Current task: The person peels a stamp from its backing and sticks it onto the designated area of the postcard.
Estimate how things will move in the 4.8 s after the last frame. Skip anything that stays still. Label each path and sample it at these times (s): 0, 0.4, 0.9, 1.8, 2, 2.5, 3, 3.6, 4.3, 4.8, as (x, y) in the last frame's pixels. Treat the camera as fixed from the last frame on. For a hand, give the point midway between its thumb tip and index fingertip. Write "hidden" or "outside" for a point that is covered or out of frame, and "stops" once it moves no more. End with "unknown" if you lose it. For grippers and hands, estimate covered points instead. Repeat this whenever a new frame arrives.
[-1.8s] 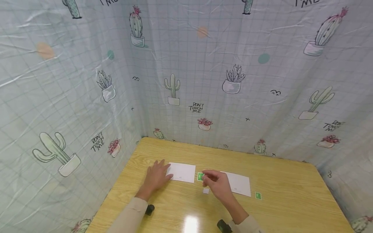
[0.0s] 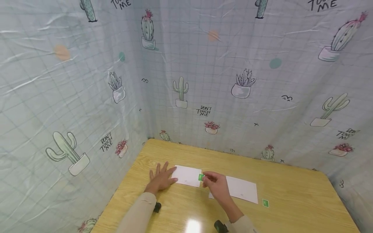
green stamp: (201, 177) (201, 177) (200, 176) (199, 174) (198, 174) (198, 173) stops
right hand: (201, 177) (201, 176) (200, 175) (199, 174) (198, 174) (198, 172) stops

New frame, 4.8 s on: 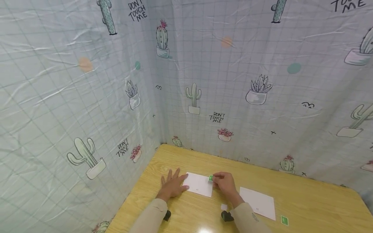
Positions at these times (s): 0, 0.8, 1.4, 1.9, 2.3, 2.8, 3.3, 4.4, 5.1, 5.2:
right hand: (212, 178) (212, 179) (211, 180) (211, 180) (211, 180) (211, 181) (210, 181) (213, 183) (223, 178) (225, 178)

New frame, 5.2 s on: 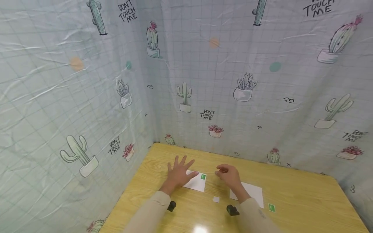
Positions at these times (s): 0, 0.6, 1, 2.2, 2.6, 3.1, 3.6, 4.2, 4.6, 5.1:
left hand: (194, 167) (217, 175) (229, 182) (236, 190) stops
right hand: (216, 171) (233, 172) (242, 176) (270, 198) (271, 205) (272, 210) (272, 209) (272, 207) (271, 208) (276, 210)

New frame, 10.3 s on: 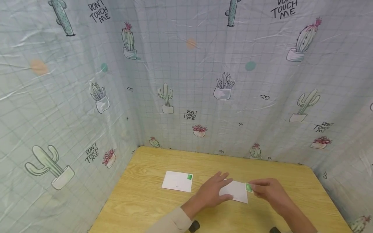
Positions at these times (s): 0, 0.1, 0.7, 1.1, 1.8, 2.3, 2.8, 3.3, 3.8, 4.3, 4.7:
green stamp: (249, 188) (248, 188) (243, 189) (242, 189) (240, 192) (239, 187) (237, 183) (235, 181) stops
left hand: (232, 189) (233, 188) (238, 188) (240, 190) (241, 191) (238, 188) (236, 183) (233, 180) stops
right hand: (249, 187) (248, 187) (242, 189) (242, 189) (238, 190) (240, 189) (239, 185) (236, 185) stops

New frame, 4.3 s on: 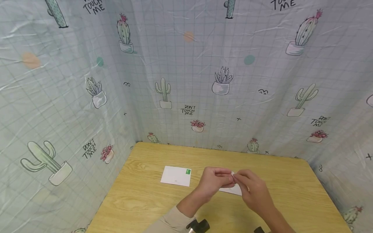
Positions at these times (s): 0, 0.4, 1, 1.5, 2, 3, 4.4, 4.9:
right hand: (234, 180) (233, 180) (234, 179) (235, 178) (234, 179) (234, 182) (238, 180) (242, 177)

